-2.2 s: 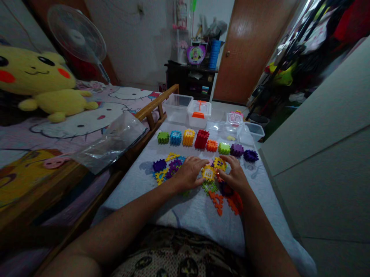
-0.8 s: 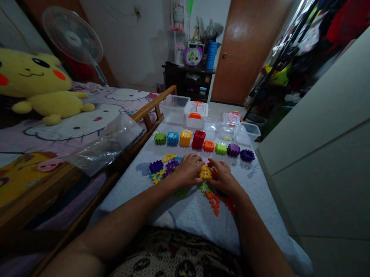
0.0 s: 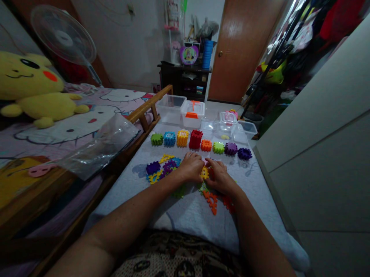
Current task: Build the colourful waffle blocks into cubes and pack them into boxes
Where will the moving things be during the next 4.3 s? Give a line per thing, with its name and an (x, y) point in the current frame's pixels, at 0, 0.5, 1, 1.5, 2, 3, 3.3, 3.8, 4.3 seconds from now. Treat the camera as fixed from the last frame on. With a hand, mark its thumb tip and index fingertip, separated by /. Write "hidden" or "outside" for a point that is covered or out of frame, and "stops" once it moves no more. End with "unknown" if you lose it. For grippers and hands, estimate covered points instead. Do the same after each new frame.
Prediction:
yellow square waffle block: (204, 173) (187, 152) (184, 133) (184, 133) (183, 133) hidden hidden hidden hidden
lime green square waffle block: hidden (186, 166) (186, 166) (186, 166) (186, 166) (184, 168) (189, 169) (203, 167) (203, 169)
lime green window waffle block: hidden hidden hidden hidden hidden hidden (180, 175) (189, 171) (187, 168)
left hand: (203, 180)/(202, 169) (186, 158)/(188, 147) (182, 137)/(183, 129) (181, 138)/(184, 129) (170, 161)/(171, 153) (176, 184)/(177, 171) (173, 170)/(176, 167) (184, 176)/(185, 166) (185, 170)/(189, 167)
right hand: (208, 179)/(204, 160) (212, 171)/(212, 152) (212, 170)/(211, 155) (213, 169)/(211, 155) (214, 169)/(212, 167) (193, 177)/(186, 163) (195, 176)/(191, 167) (209, 172)/(204, 162) (210, 173)/(205, 161)

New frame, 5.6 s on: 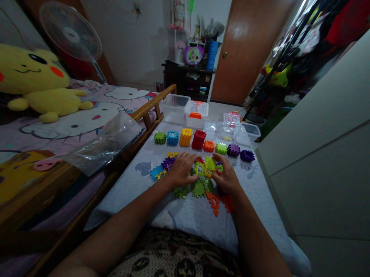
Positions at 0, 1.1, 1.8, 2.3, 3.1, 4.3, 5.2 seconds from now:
lime green square waffle block: (210, 163) (207, 172) (208, 172) (223, 145) (222, 146) (221, 146) hidden
left hand: (196, 174)/(202, 159) (163, 151)/(162, 147) (160, 153)/(159, 150) (160, 153)/(159, 151) (164, 153)/(162, 152) (170, 159)/(169, 159) (169, 169)/(173, 163)
right hand: (214, 172)/(212, 155) (213, 179)/(207, 163) (209, 177)/(206, 162) (226, 149)/(224, 137) (226, 153)/(224, 141) (207, 173)/(207, 168) (208, 171)/(208, 167)

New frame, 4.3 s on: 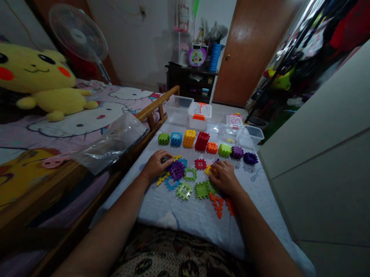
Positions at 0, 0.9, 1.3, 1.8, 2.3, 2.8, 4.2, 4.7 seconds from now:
purple square waffle block: (177, 171) (175, 169) (177, 167) (202, 174) (200, 176) (203, 174) (219, 165) (210, 173)
purple square waffle block: hidden hidden hidden hidden (179, 166) (180, 167) (208, 172) hidden
left hand: (174, 160)/(172, 160) (173, 170)/(177, 164) (174, 165)/(173, 163) (201, 179)/(200, 175) (179, 172)/(183, 161) (178, 172)/(185, 161) (207, 179)/(215, 162) (199, 174)/(205, 162)
right hand: (210, 175)/(210, 170) (212, 173)/(211, 169) (212, 173)/(211, 169) (215, 172)/(210, 167) (200, 182)/(200, 170) (204, 180)/(202, 166) (219, 170)/(219, 160) (211, 179)/(209, 167)

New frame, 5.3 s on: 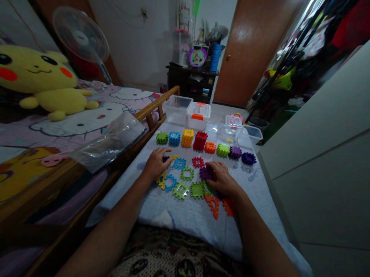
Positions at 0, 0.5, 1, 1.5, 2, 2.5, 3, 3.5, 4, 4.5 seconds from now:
purple square waffle block: (206, 174) (207, 173) (238, 151) (237, 149) (236, 150) (236, 149) hidden hidden hidden hidden
dark indigo square waffle block: (165, 159) (165, 159) (165, 159) (165, 159) (165, 159) (165, 159) (165, 159) (163, 164) (165, 163) (203, 166)
indigo waffle block with round hole: (223, 192) (223, 192) (223, 192) (223, 192) (223, 192) (223, 192) (223, 192) (220, 187) (217, 182) (219, 181)
left hand: (173, 158)/(172, 152) (165, 154)/(164, 153) (165, 155)/(165, 154) (165, 156)/(165, 154) (166, 156)/(165, 155) (165, 157)/(166, 155) (161, 151)/(164, 152) (163, 164)/(167, 157) (166, 161)/(167, 157) (199, 168)/(203, 170)
right hand: (209, 180)/(204, 166) (209, 179)/(205, 164) (238, 156)/(240, 144) (239, 154)/(238, 142) (239, 154)/(240, 140) (223, 171)/(219, 169) (227, 188)/(224, 187) (224, 182)/(222, 182) (218, 186)/(220, 176) (218, 188)/(216, 176)

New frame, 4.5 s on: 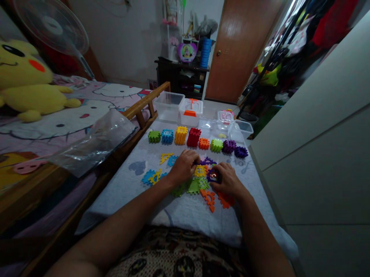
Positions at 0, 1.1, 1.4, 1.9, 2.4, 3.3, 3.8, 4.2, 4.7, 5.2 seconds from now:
dark indigo square waffle block: (198, 162) (195, 166) (196, 168) (197, 168) (196, 168) (245, 148) (241, 150) (241, 150) (241, 149) hidden
indigo waffle block with round hole: (214, 175) (199, 165) hidden hidden hidden hidden hidden hidden hidden hidden
left hand: (194, 165)/(198, 166) (163, 153)/(162, 152) stops
right hand: (213, 182)/(211, 171) (198, 171)/(197, 162) (195, 174)/(194, 164) (199, 174)/(195, 163) (199, 174)/(195, 162) (247, 152)/(246, 145) (244, 154)/(241, 146) (235, 157)/(233, 149) (210, 166)/(206, 160) (196, 167)/(192, 154)

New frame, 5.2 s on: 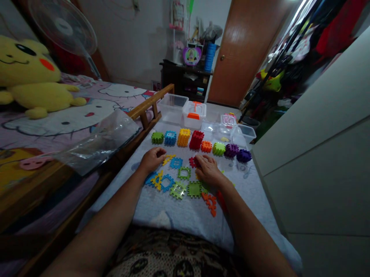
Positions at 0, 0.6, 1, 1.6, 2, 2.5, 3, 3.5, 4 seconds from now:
orange triangle waffle block: (210, 202) (210, 202) (210, 202) (212, 208) (209, 197) (199, 175) (202, 176) stops
orange square waffle block: (225, 199) (225, 199) (225, 199) (225, 199) (225, 199) (225, 196) (223, 193) (232, 178) (224, 180)
orange square waffle block: hidden hidden hidden (234, 204) (234, 204) (234, 204) (234, 204) (234, 204) (227, 198)
red square waffle block: (193, 162) (198, 164) (202, 163) stops
left hand: (167, 156)/(165, 154) (166, 156)/(165, 154) (168, 155)/(166, 152) (208, 220)/(212, 203) (211, 203)/(208, 194) (201, 178)/(200, 169) (160, 159)/(157, 156) (157, 158)/(156, 158) (157, 159)/(156, 158)
right hand: (198, 170)/(194, 157) (200, 171)/(198, 161) (205, 166)/(205, 157) (219, 165)/(219, 165) (221, 168)/(220, 167) (229, 199)/(229, 193) (230, 193)/(229, 192) (234, 175)/(234, 172) (229, 196)/(230, 192)

